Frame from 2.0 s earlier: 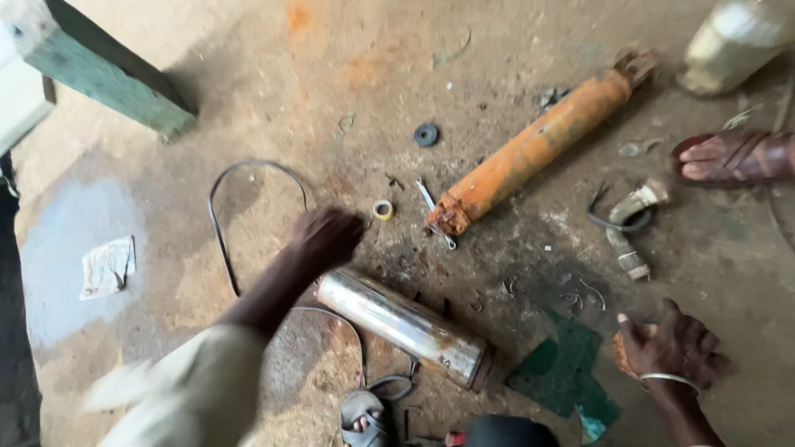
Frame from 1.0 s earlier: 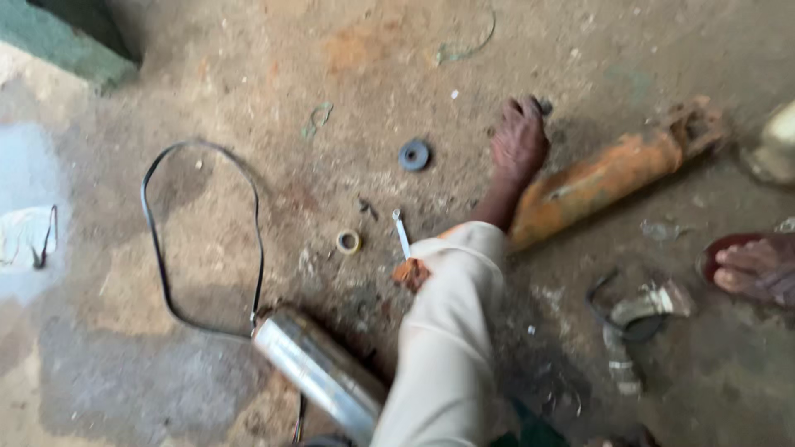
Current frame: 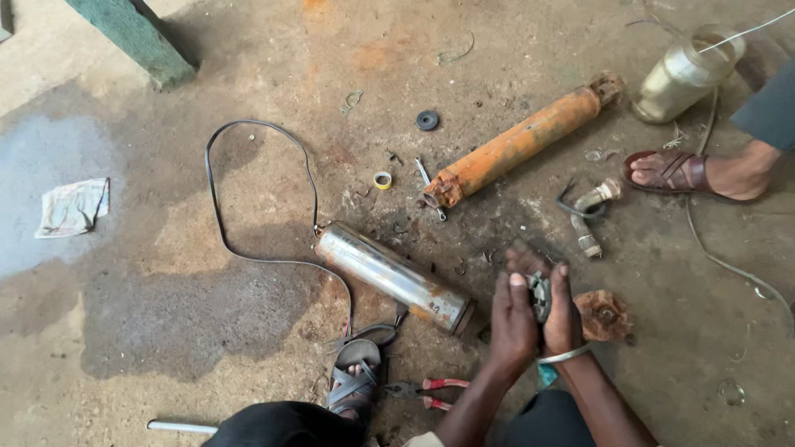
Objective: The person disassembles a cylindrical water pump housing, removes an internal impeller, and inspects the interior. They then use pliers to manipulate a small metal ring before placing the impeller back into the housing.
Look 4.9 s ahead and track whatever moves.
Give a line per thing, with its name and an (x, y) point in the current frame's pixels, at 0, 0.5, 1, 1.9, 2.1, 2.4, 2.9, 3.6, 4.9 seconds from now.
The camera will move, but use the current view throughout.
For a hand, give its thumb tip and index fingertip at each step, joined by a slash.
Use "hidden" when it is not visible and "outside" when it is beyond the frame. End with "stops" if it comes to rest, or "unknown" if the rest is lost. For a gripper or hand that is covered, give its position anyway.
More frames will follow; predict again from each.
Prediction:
round grey metal impeller: (538, 296) (576, 299) (607, 301) (535, 283) (504, 321) (521, 371) (532, 290) (672, 382) (617, 373)
rusty cup-shaped pump housing: (601, 315) (601, 315) (601, 315) (601, 315) (601, 315) (610, 310) (655, 359) (641, 335) (625, 334)
left hand: (512, 276)/(526, 259) (543, 284)/(537, 263) (605, 296)/(567, 248) (524, 274)/(513, 259) (496, 311)/(508, 317) (525, 367)/(525, 369) (551, 291)/(553, 266) (637, 344)/(631, 320) (617, 312)/(621, 296)
right hand: (567, 266)/(522, 251) (562, 299)/(551, 271) (664, 285)/(614, 250) (561, 265)/(560, 237) (580, 268)/(614, 235) (575, 315)/(616, 285) (705, 344)/(650, 288) (703, 325)/(638, 281) (703, 337)/(642, 279)

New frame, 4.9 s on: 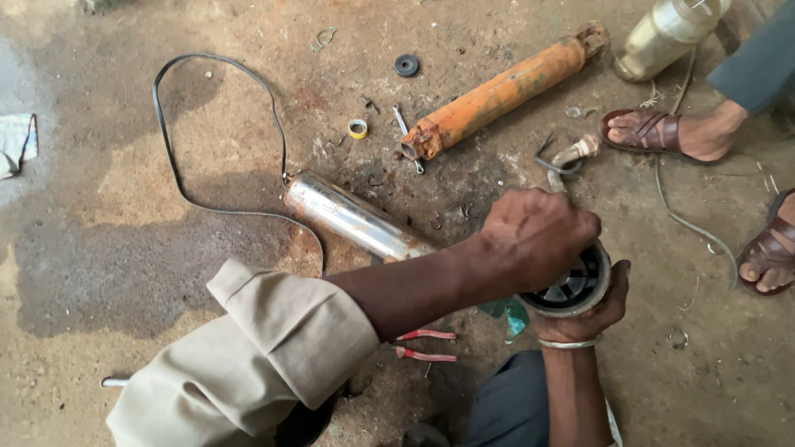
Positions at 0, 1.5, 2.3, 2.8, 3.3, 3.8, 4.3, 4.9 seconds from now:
round grey metal impeller: (569, 281) (548, 282) (489, 214) (481, 220) (462, 218) (449, 219) (441, 243) (446, 248)
rusty cup-shaped pump housing: (566, 278) (562, 298) (562, 308) (565, 297) (552, 303) (548, 304) (551, 306) (557, 325)
left hand: (564, 248)/(567, 234) (520, 301)/(540, 286) (463, 235)/(460, 235) (468, 237)/(465, 233) (445, 239)/(463, 207) (435, 242)/(453, 202) (424, 270)/(452, 225) (434, 267)/(466, 236)
right hand: (630, 268)/(583, 225) (599, 285)/(542, 236) (616, 291)/(559, 225) (586, 273)/(549, 230) (632, 296)/(569, 241) (640, 303)/(590, 258) (641, 304)/(595, 272) (649, 321)/(601, 285)

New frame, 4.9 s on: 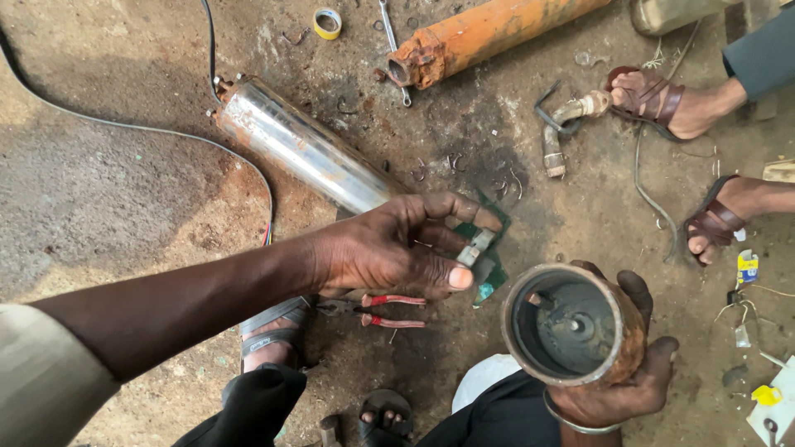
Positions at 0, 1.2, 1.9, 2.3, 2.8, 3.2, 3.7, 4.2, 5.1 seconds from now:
round grey metal impeller: (477, 248) (446, 247) (407, 279) (386, 295) (380, 284) (382, 284) (364, 265) (390, 284) (603, 363)
rusty cup-shaped pump housing: (571, 325) (593, 314) (585, 335) (586, 327) (561, 317) (559, 327) (565, 334) (605, 349) (605, 338)
left hand: (469, 282)/(498, 228) (440, 240)/(433, 250) (417, 256)/(418, 251) (407, 301)/(402, 283) (394, 278)/(388, 265) (398, 291)/(395, 268) (381, 281)/(364, 277) (402, 253)/(406, 273) (587, 384)/(623, 324)
right hand: (682, 342)/(622, 284) (665, 321)/(584, 270) (677, 332)/(616, 271) (671, 322)/(606, 264) (657, 320)/(597, 269) (657, 338)/(613, 274) (667, 350)/(619, 282) (646, 329)/(606, 270) (640, 334)/(601, 274)

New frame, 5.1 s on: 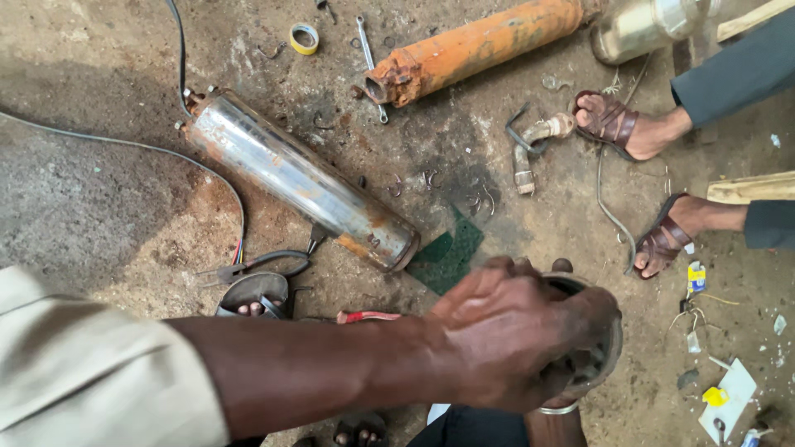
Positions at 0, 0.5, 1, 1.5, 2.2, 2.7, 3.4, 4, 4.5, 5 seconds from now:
round grey metal impeller: (571, 360) (536, 322) (514, 298) (376, 283) (340, 275) (350, 310) stops
rusty cup-shaped pump housing: (574, 335) (572, 323) (518, 308) (379, 288) (355, 289) (363, 309) stops
left hand: (558, 381)/(589, 323) (551, 360)/(580, 335) (447, 253)/(428, 242) (333, 242)/(380, 244) (301, 245)/(359, 251) (319, 250)/(371, 264) (318, 254)/(366, 265) stops
right hand: (605, 330)/(569, 275) (594, 329)/(558, 273) (540, 268)/(508, 237) (431, 259)/(442, 215) (348, 281)/(363, 256) (350, 302)/(372, 287) (360, 343)/(361, 282) (366, 342)/(364, 280) (360, 346)/(355, 278) (360, 345)/(354, 282)

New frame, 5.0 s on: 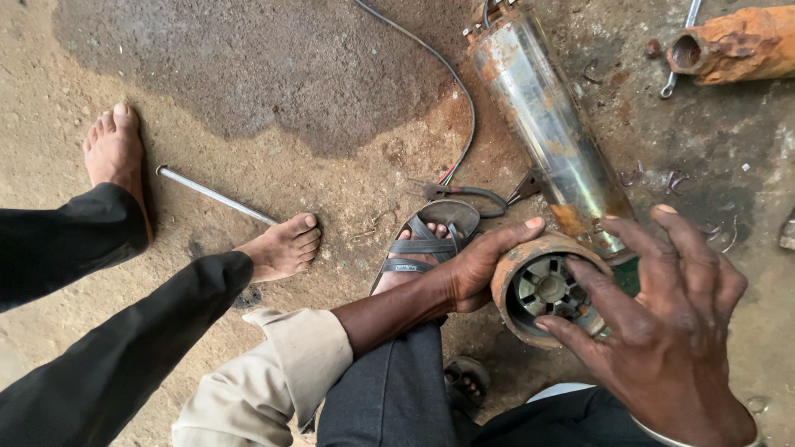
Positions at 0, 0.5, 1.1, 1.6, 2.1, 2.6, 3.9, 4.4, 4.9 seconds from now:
round grey metal impeller: (551, 288) (548, 289) (535, 295) (544, 294) (542, 290) (540, 287) stops
rusty cup-shaped pump housing: (549, 291) (547, 292) (534, 301) (547, 295) (545, 291) (543, 286) stops
left hand: (535, 219)/(569, 246) (530, 217)/(569, 248) (530, 221)/(564, 252) (532, 221)/(568, 247) (523, 218)/(561, 241) (521, 214)/(558, 239) stops
right hand: (550, 331)/(579, 270) (545, 328)/(573, 266) (538, 346)/(570, 284) (546, 338)/(574, 277) (544, 334)/(566, 268) (543, 329)/(570, 267) (541, 326)/(559, 261) (544, 324)/(561, 261) (546, 326)/(566, 259)

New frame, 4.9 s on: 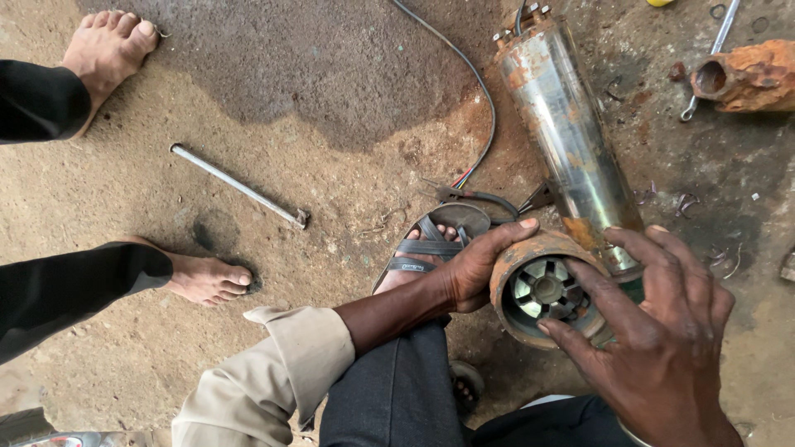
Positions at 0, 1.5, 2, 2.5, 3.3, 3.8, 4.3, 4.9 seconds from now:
round grey metal impeller: (547, 289) (549, 287) (562, 300) (729, 303) (759, 318) (751, 314) (748, 317) (747, 322)
rusty cup-shaped pump housing: (549, 291) (550, 287) (559, 291) (546, 288) (530, 299) (521, 302) (521, 303) (531, 305)
left hand: (531, 219)/(564, 245) (528, 219)/(560, 248) (535, 221)/(568, 240) (522, 221)/(550, 250) (526, 229)/(540, 256) (532, 239)/(548, 267) (545, 257)/(565, 292) (540, 244)/(566, 276)
right hand: (554, 334)/(580, 270) (552, 328)/(581, 267) (556, 346)/(589, 282) (789, 354)/(680, 294) outside/(719, 296) outside/(707, 308) (785, 350)/(709, 311) (783, 353)/(719, 324)

